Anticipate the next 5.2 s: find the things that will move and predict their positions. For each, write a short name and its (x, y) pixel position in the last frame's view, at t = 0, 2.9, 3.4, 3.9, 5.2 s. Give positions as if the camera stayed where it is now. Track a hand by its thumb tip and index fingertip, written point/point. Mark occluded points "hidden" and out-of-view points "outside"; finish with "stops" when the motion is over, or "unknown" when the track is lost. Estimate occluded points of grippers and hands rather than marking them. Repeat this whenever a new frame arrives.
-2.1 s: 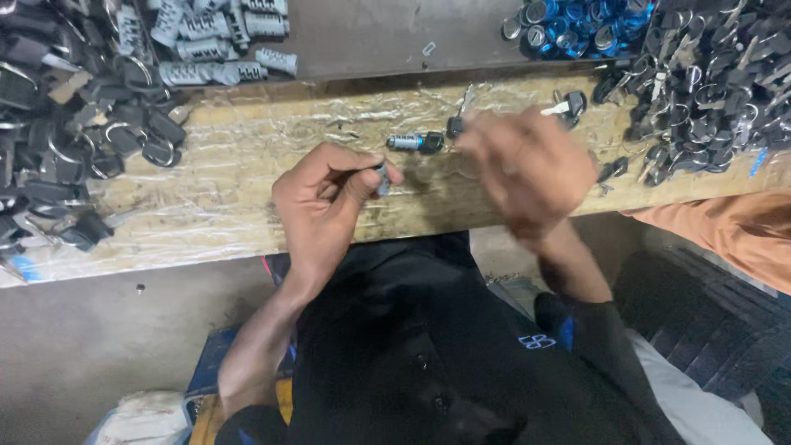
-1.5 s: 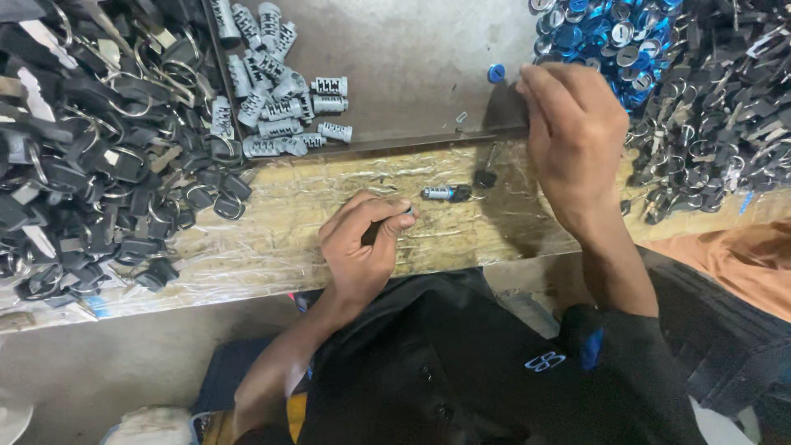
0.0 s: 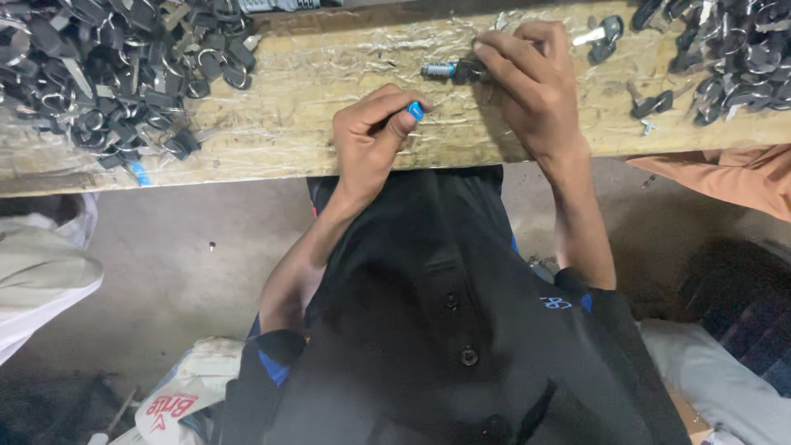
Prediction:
left hand: (422, 117)/(430, 105) (385, 50)/(386, 55) (387, 47)/(387, 58) (387, 35)/(392, 45) (357, 23)/(364, 29)

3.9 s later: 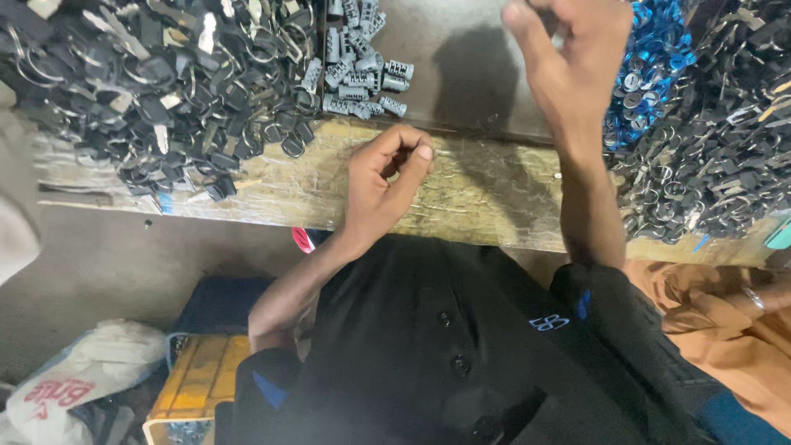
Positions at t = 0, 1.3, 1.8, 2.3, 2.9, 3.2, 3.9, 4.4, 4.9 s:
small metal lock shutter piece: hidden hidden hidden hidden (454, 169) (439, 174) (429, 159) (410, 157) (457, 169)
left hand: (430, 150)/(431, 156) (410, 137)/(414, 142) (412, 138)/(417, 143) (412, 140)/(422, 144) (441, 165)/(450, 158) (427, 167)/(435, 160) (423, 160)/(429, 157) (403, 153)/(406, 160) (445, 162)/(460, 172)

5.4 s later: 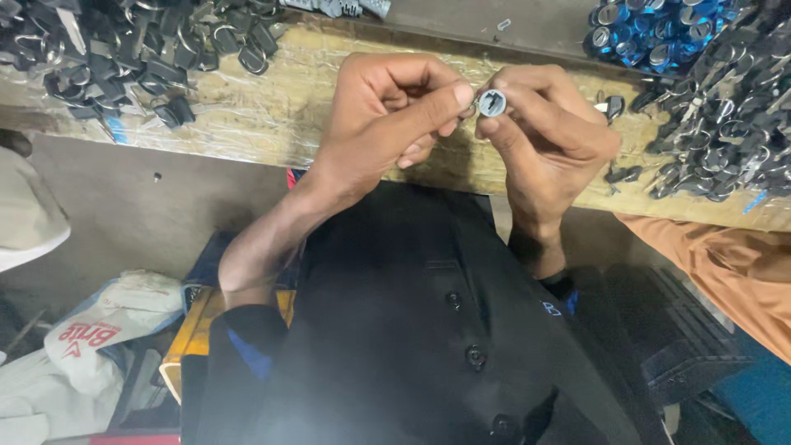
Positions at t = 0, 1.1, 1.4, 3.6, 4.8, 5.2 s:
grey lock cylinder: (492, 104) (481, 116) (479, 111) (437, 109) (470, 186) (459, 205)
blue lock cap: hidden hidden hidden hidden (483, 176) (468, 195)
left hand: (458, 94)/(463, 107) (467, 104)/(457, 114) (468, 97)/(451, 102) (435, 98)/(431, 90) (470, 187)/(465, 173) (464, 200)/(462, 191)
right hand: (479, 118)/(498, 88) (481, 124)/(494, 96) (475, 124)/(493, 96) outside (485, 183)/(497, 178) (470, 200)/(478, 190)

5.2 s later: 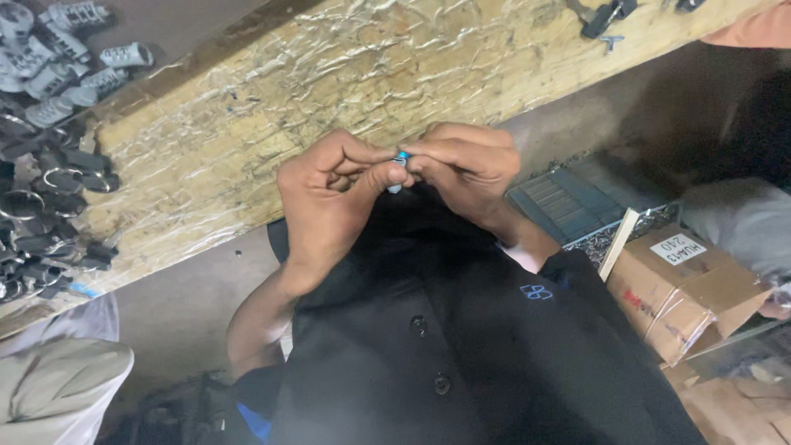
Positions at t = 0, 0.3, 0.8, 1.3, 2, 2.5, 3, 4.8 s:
pair of black-headed keys on a ring: outside outside outside (490, 73) (347, 141) (340, 47) (323, 40) (326, 44)
grey lock cylinder: (398, 174) (387, 188) (351, 117) (322, 115) (300, 139) (310, 79) (305, 71) (299, 64)
blue lock cap: (402, 157) (390, 174) (361, 110) (327, 109) (306, 138) (305, 97) (304, 61) (299, 59)
left hand: (397, 167)/(389, 158) (381, 169)/(363, 144) (374, 111)/(368, 105) (330, 104)/(341, 99) (318, 137)/(304, 121) (338, 83)/(326, 52) (307, 71)/(296, 58) (285, 71)/(286, 73)
right hand: (411, 160)/(412, 144) (394, 219)/(388, 169) (448, 74)/(446, 70) (472, 72)/(508, 45) (356, 133)/(375, 130) outside outside unknown

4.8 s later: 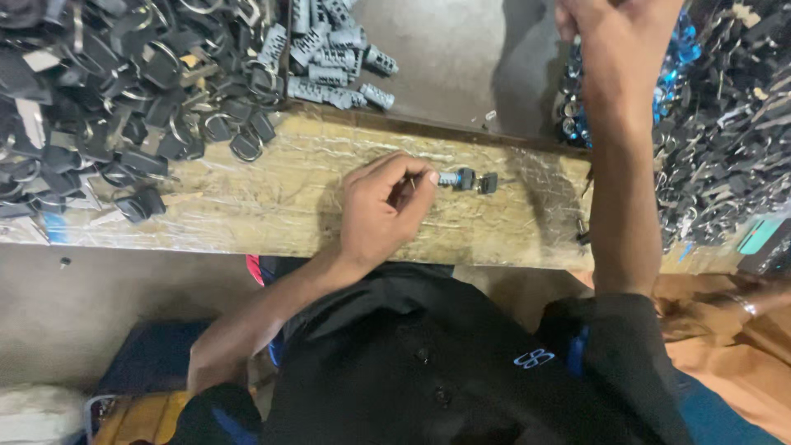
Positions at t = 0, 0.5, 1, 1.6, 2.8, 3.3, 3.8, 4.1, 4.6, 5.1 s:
small metal lock shutter piece: hidden hidden hidden (486, 214) hidden hidden hidden (449, 171) (459, 198) (436, 196)
left hand: (431, 177)/(428, 177) (429, 172)/(423, 171) (429, 173)/(425, 178) (482, 211)/(477, 217) (428, 184)/(425, 181) (421, 171)/(416, 170) (415, 170)/(412, 173) (430, 173)/(441, 170) (446, 198)/(458, 194) (426, 193)/(430, 188)

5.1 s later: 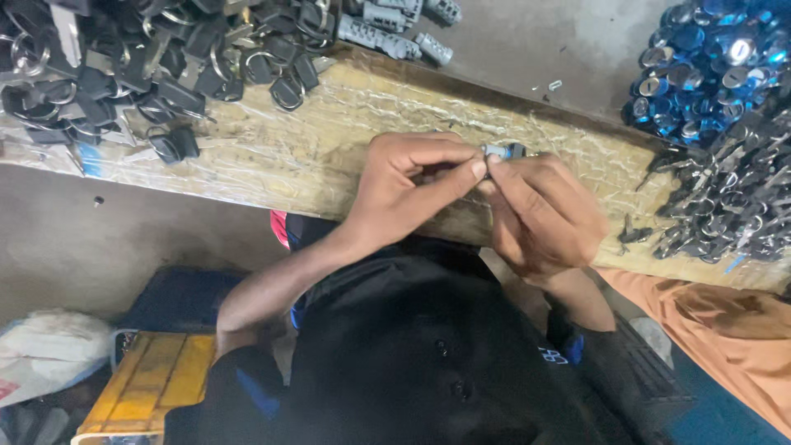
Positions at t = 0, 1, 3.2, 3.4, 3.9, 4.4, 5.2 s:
pair of black-headed keys on a ring: (519, 151) (519, 151) (519, 151) (519, 151) (519, 151) (512, 168) (520, 240)
grey lock cylinder: (496, 152) (496, 152) (496, 152) (496, 152) (496, 152) (496, 152) (525, 226)
blue lock cap: (508, 156) (508, 156) (508, 156) (508, 156) (508, 156) (508, 156) (526, 222)
grey lock cylinder: hidden (524, 175) (454, 164) (494, 198) (472, 256) (473, 203) (458, 217)
blue lock cap: hidden hidden hidden (506, 196) (493, 199) (481, 202) (466, 219)
small metal lock shutter piece: (486, 168) (511, 170) hidden hidden hidden hidden hidden
left hand: (474, 164)/(480, 159) (494, 160)/(501, 177) (457, 166)/(457, 157) (486, 198)/(484, 188) (489, 247)/(493, 239) (489, 216)/(488, 207) (469, 224)/(478, 207)
right hand: (489, 172)/(495, 156) (510, 181)/(534, 161) (615, 45)/(624, 54) (521, 199)/(536, 190) (470, 259)/(503, 244) (519, 197)/(535, 171) (510, 237)/(529, 248)

